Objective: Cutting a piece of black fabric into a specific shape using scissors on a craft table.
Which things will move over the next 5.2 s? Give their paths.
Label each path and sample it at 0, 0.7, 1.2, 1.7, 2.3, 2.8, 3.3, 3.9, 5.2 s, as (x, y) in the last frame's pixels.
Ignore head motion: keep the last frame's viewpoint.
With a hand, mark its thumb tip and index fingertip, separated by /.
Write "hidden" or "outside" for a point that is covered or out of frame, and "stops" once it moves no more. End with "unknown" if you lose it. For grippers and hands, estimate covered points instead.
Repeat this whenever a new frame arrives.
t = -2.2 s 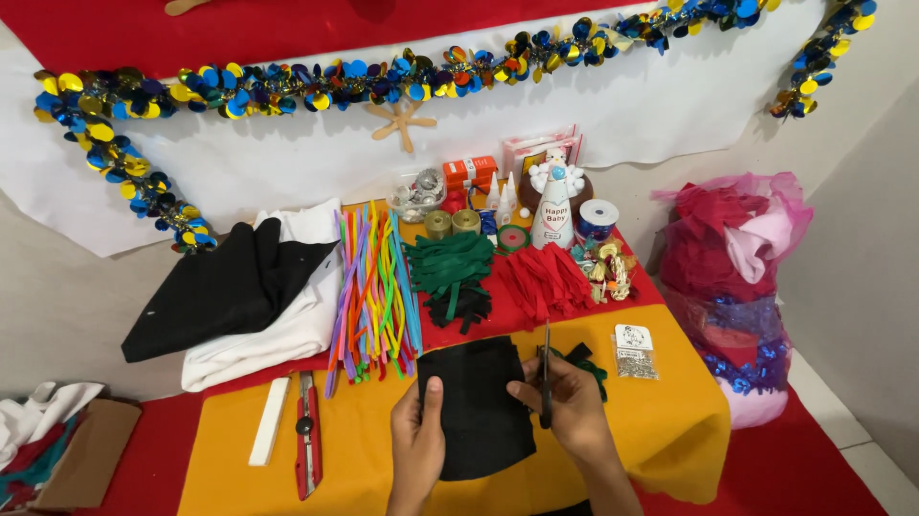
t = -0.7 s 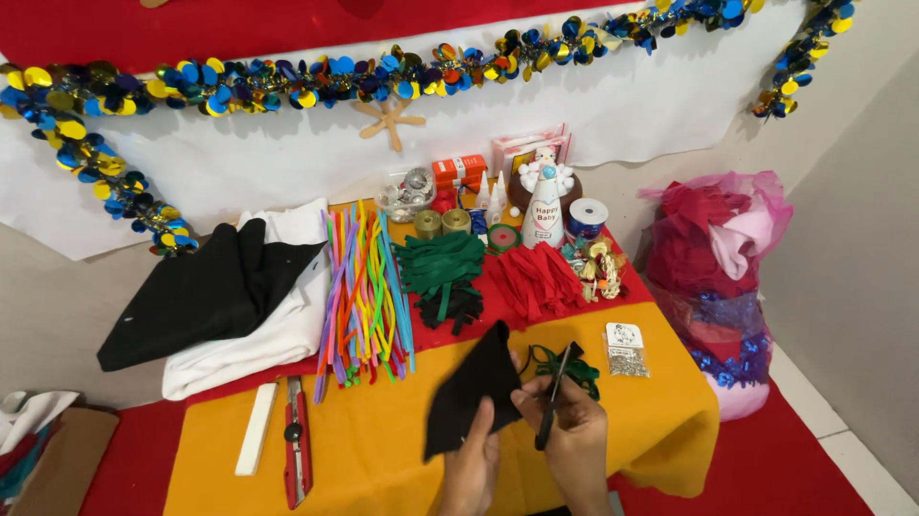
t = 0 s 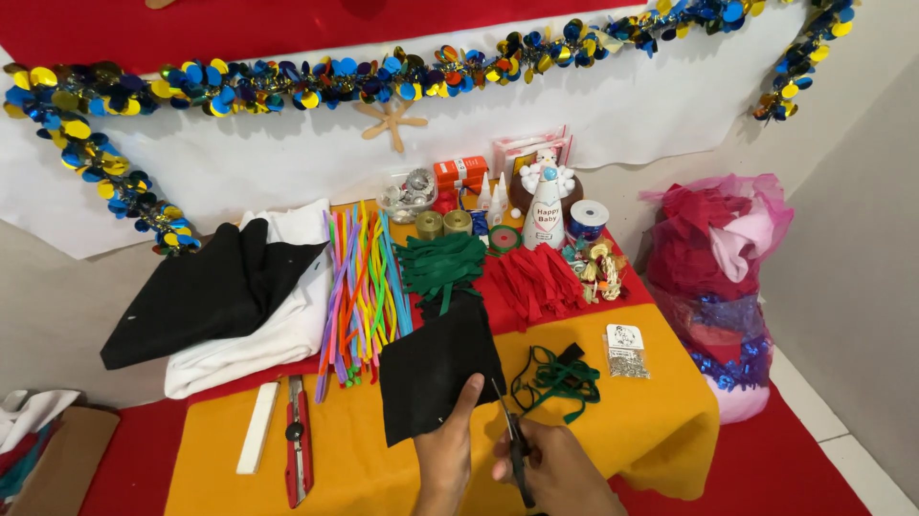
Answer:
black felt square: (438, 373) (443, 376) (450, 382) (452, 387) (455, 393) (456, 402) (462, 407) (475, 410) (459, 401)
black-handled scissors: (514, 441) (518, 435) (519, 430) (521, 425) (522, 419) (520, 411) (527, 398) (559, 381) (566, 378)
left hand: (477, 378)/(447, 356) (492, 395)/(459, 362) (503, 404)/(493, 395) (505, 412)/(489, 398) (503, 431)/(505, 419) (503, 431)/(483, 400) (508, 439)/(494, 404) (509, 454)/(491, 409) (433, 379)/(440, 387)
right hand: (515, 458)/(498, 458) (524, 458)/(503, 464) (516, 455)/(504, 456) (499, 439)/(507, 450) (497, 431)/(521, 454) (497, 418)/(523, 446) (508, 406)/(530, 437) (523, 389)/(525, 376) (532, 375)/(538, 358)

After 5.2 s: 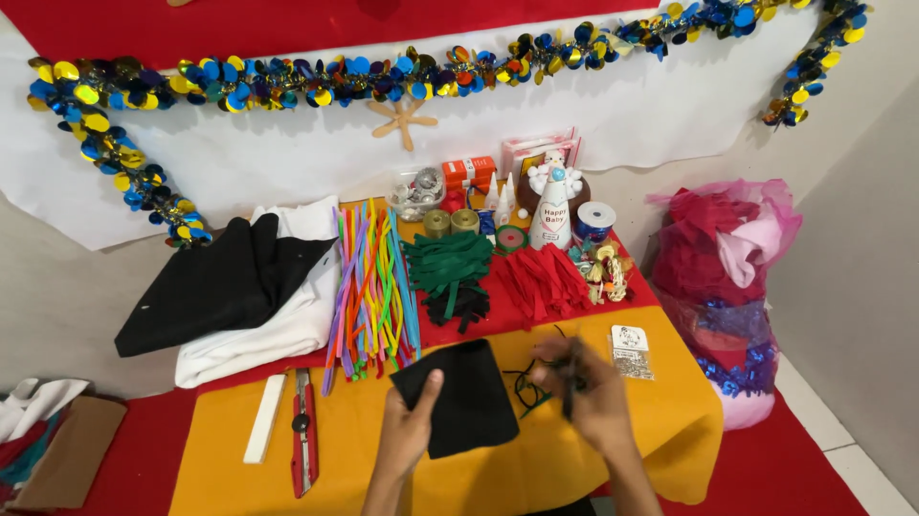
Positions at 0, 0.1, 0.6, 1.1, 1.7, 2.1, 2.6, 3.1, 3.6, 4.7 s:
black felt square: (462, 398) (474, 403) (492, 409) (479, 391) (483, 417) (473, 376) (435, 360) (424, 361) (435, 364) (441, 373)
black-handled scissors: (570, 378) (551, 388) (567, 373) (566, 365) (560, 392) (563, 377) (534, 418) (527, 427) (507, 428) (502, 425)
left hand: (437, 376)/(443, 384) (451, 376)/(460, 386) (472, 398)/(476, 376) (459, 394)/(450, 346) (430, 387)/(444, 371) (495, 424)/(498, 397) (479, 384)/(466, 364) (470, 380)/(450, 357) (484, 382)/(465, 365) (492, 393)/(479, 395)
right hand: (536, 375)/(542, 358) (511, 394)/(513, 363) (531, 377)/(540, 369) (537, 359)/(543, 349) (521, 397)/(536, 384) (519, 374)/(536, 368) (527, 433)/(529, 413) (519, 442)/(516, 434) (485, 440)/(503, 447) (477, 439)/(516, 451)

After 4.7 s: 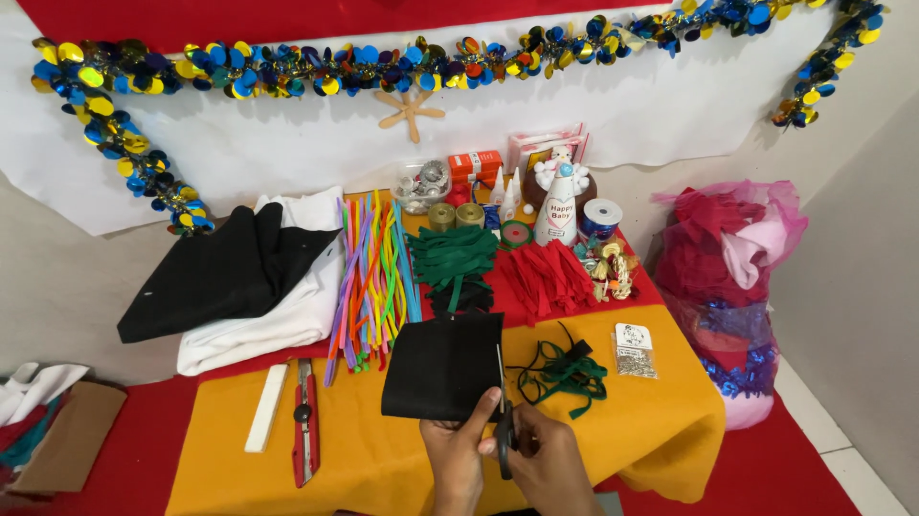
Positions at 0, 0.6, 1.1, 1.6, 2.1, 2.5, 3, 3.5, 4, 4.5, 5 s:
black felt square: (444, 368) (447, 375) (455, 380) (462, 378) (463, 375) (475, 383) (479, 386) (477, 389) (474, 390) (486, 347) (502, 384)
black-handled scissors: (504, 421) (509, 415) (517, 406) (526, 394) (557, 379) (571, 365) (566, 373) (557, 372) (566, 367) (565, 368) (584, 363)
left hand: (495, 389)/(482, 392) (497, 398)/(485, 401) (503, 409)/(489, 402) (508, 406)/(495, 393) (504, 402)/(481, 375) (442, 380)/(443, 366) (432, 357)/(450, 333) (427, 348)/(455, 337) (419, 353)/(444, 338) (463, 392)/(489, 369) (457, 394)/(406, 335)
right hand: (479, 435)/(518, 448) (484, 429)/(517, 441) (494, 425)/(521, 430) (505, 408)/(526, 418) (540, 389)/(539, 392) (527, 378)/(540, 364) (528, 393)/(538, 379) (520, 385)/(531, 367) (541, 364)/(540, 367) (549, 372)/(521, 370) (535, 376)/(567, 381)

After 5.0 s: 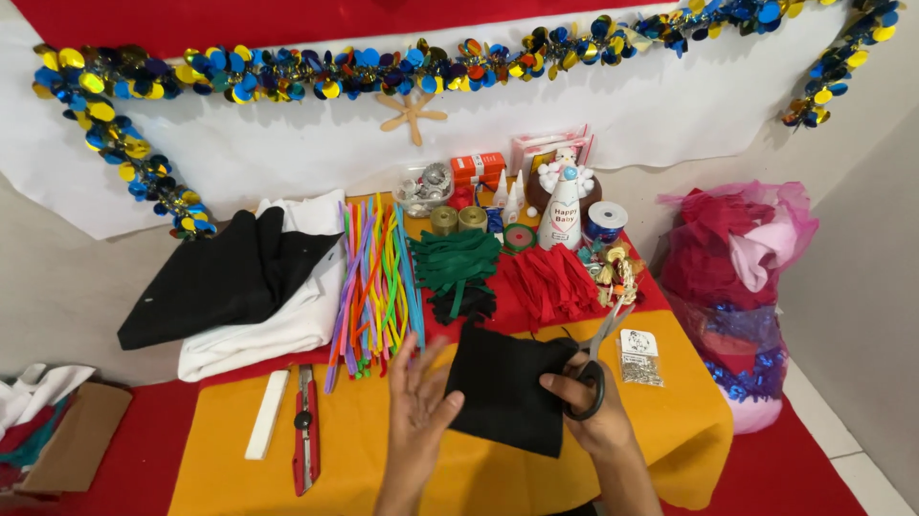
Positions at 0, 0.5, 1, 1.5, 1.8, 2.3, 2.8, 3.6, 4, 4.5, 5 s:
black felt square: (508, 388) (475, 362) (440, 330) (440, 341) (434, 344) (441, 350) (444, 355) (449, 358) stops
black-handled scissors: (592, 367) (588, 356) (548, 397) (500, 448) (501, 453) (500, 451) (501, 454) (502, 454) (505, 458) (499, 440) (502, 433)
left hand: (463, 400)/(411, 339) (449, 390)/(432, 344) (449, 374)/(395, 343) (453, 386)/(389, 358) (445, 387)/(396, 367) (455, 390)/(400, 364) (472, 389)/(393, 352) (474, 401)/(430, 367) (474, 398)/(454, 358) (478, 394)/(471, 374) (485, 402)/(471, 373)
right hand: (541, 381)/(574, 385) (580, 368)/(542, 338) unknown

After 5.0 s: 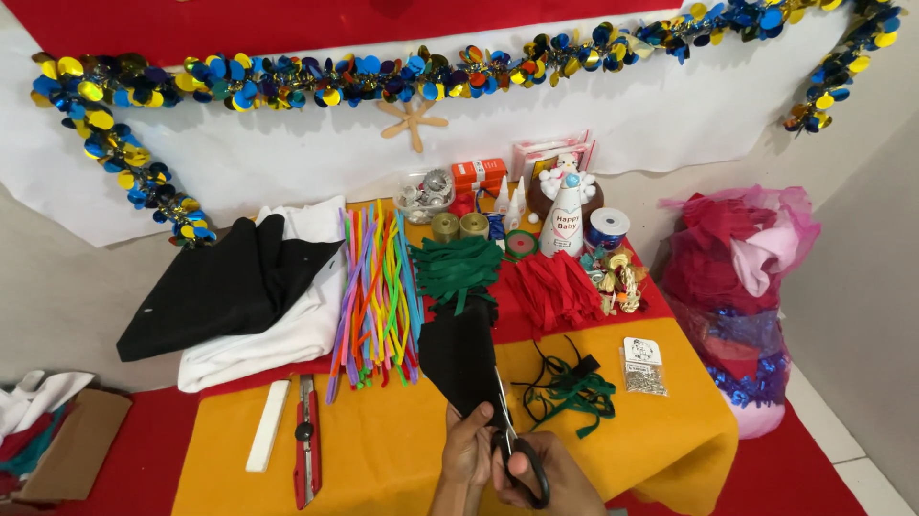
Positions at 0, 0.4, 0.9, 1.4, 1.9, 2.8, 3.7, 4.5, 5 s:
black felt square: (459, 363) (464, 365) (464, 367) (463, 371) (466, 374) (485, 401) (467, 377) (460, 386) (481, 418)
black-handled scissors: (508, 436) (512, 429) (513, 426) (512, 426) (516, 419) (559, 361) (554, 383) (499, 430) (514, 387)
left hand: (490, 404)/(475, 375) (497, 411)/(484, 380) (495, 416)/(475, 377) (497, 421)/(477, 377) (495, 424)/(473, 375) (491, 443)/(469, 377) (446, 385)/(453, 366) (451, 378)/(476, 374) (473, 397)/(479, 392)
right hand: (518, 458)/(502, 487) (535, 447)/(503, 484) (543, 442)/(505, 483) (531, 428)/(512, 476) (541, 431)/(512, 476) (519, 373)/(521, 362) (523, 373)/(531, 353) (469, 431)/(473, 402) (484, 396)/(483, 366)

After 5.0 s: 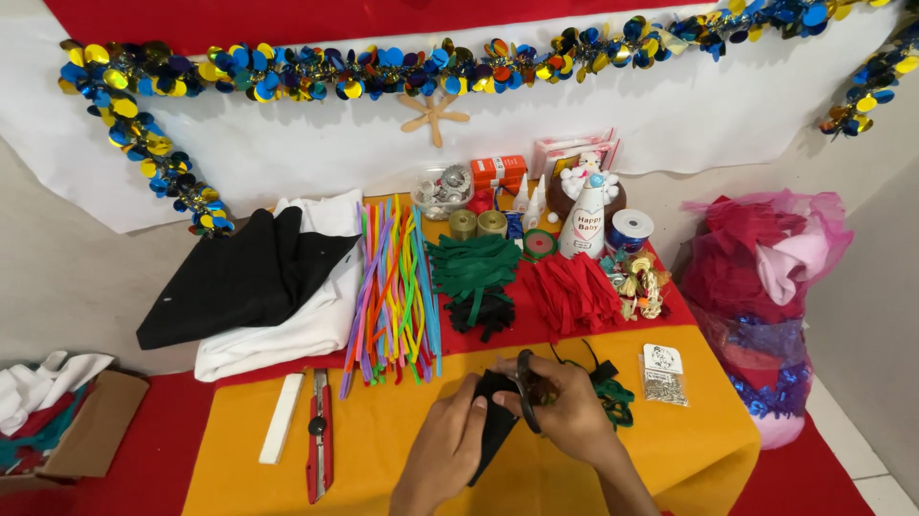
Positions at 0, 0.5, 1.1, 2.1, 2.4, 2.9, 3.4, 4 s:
black felt square: (492, 420) (479, 372) (463, 364) (476, 358) (480, 366) (473, 366) (470, 373) (467, 377)
black-handled scissors: (527, 390) (561, 359) (562, 400) (535, 421) (534, 428) (530, 422) (523, 422) (521, 420)
left hand: (485, 398)/(491, 393) (479, 428)/(480, 382) (497, 367)/(478, 349) (520, 367)/(506, 360) (519, 381)/(502, 363) (514, 380)/(501, 376) (511, 387)/(498, 383) (505, 375)/(488, 366)
right hand: (496, 397)/(496, 367) (518, 360)/(531, 349) (559, 399)/(545, 384) (519, 438)/(515, 446) (523, 447)/(522, 443) (517, 440)/(509, 447) (501, 440)/(506, 448) (490, 437)/(514, 438)

